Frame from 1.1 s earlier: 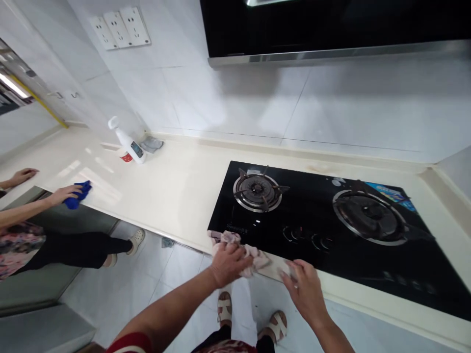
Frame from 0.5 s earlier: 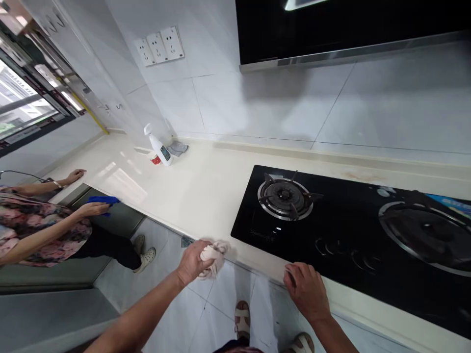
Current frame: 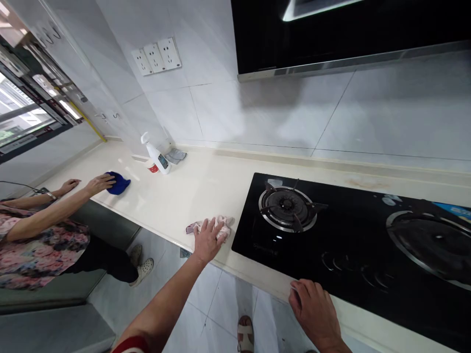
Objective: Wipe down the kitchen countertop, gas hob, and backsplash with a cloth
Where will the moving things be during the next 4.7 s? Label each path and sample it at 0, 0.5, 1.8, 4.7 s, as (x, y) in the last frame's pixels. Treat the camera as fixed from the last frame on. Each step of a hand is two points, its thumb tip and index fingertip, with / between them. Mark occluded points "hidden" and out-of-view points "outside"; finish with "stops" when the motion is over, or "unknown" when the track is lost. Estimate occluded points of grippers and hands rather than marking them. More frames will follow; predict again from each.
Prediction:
pale pink cloth: (210, 228) (223, 225) (334, 295) (278, 272)
left hand: (224, 236)/(224, 224) (235, 231)/(233, 224) (373, 319)/(367, 304) (286, 281)/(269, 266)
right hand: (293, 290)/(293, 285) (295, 289)/(292, 285) outside/(401, 329) unknown

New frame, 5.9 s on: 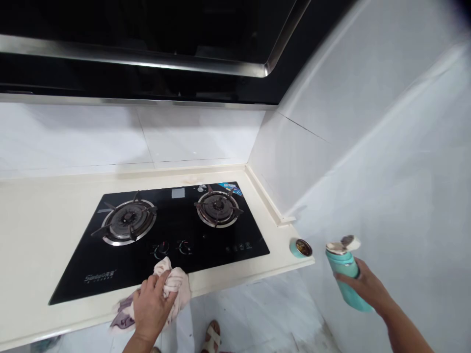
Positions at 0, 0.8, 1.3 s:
pale pink cloth: (162, 292) (169, 272) (181, 252)
teal flip-top thermos: (349, 277) (285, 226) (285, 226)
left hand: (168, 287)/(167, 272) (170, 270)/(168, 257) (195, 258)/(201, 242)
right hand: (337, 271)/(344, 260) (277, 226)/(284, 219) (279, 232)/(296, 223)

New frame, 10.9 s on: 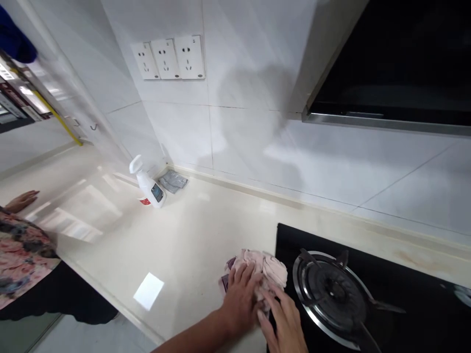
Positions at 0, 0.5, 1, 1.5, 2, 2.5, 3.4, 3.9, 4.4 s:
pale pink cloth: (256, 274) (242, 239) (231, 340) (248, 261) (148, 284) (205, 325) (167, 313) outside (209, 334)
left hand: (258, 299)/(260, 276) (208, 311)/(204, 283) (201, 306)/(203, 294) (182, 314)/(183, 295) (172, 329)/(164, 305) (165, 313)/(169, 293) (155, 305)/(162, 292) (203, 348)/(212, 331) outside

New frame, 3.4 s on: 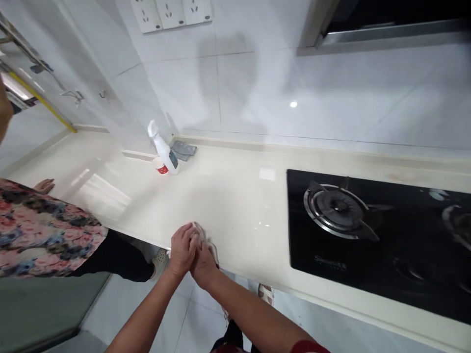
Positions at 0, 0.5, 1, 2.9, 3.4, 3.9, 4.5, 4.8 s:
pale pink cloth: (204, 247) (330, 290) (241, 253) (191, 291) (165, 248) (235, 280) (215, 253) (244, 271)
left hand: (196, 237)/(199, 230) (241, 257)/(246, 245) (242, 276)/(246, 258) (177, 278)/(182, 262) (166, 241)/(158, 241) (242, 281)/(225, 272) (237, 265)/(235, 252) (244, 291)/(244, 268)
right hand: (188, 253)/(181, 238) (343, 315)/(323, 298) (229, 270)/(222, 254) (201, 301)/(192, 294) (254, 259)/(250, 251) (257, 263)/(253, 260) (255, 259)/(251, 255) (265, 262)/(262, 255)

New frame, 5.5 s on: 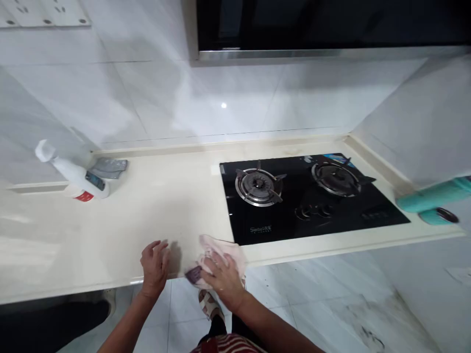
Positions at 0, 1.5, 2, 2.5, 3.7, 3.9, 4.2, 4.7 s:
pale pink cloth: (217, 260) (378, 208) (358, 213) (319, 231) (289, 218) (291, 207) (292, 189) (296, 179)
right hand: (207, 277)/(199, 272) (373, 201)/(383, 196) (350, 204)/(353, 203) (309, 230)/(307, 223) (285, 216)/(281, 208) (283, 197)/(280, 193) (287, 183)/(283, 178) (287, 177)/(287, 171)

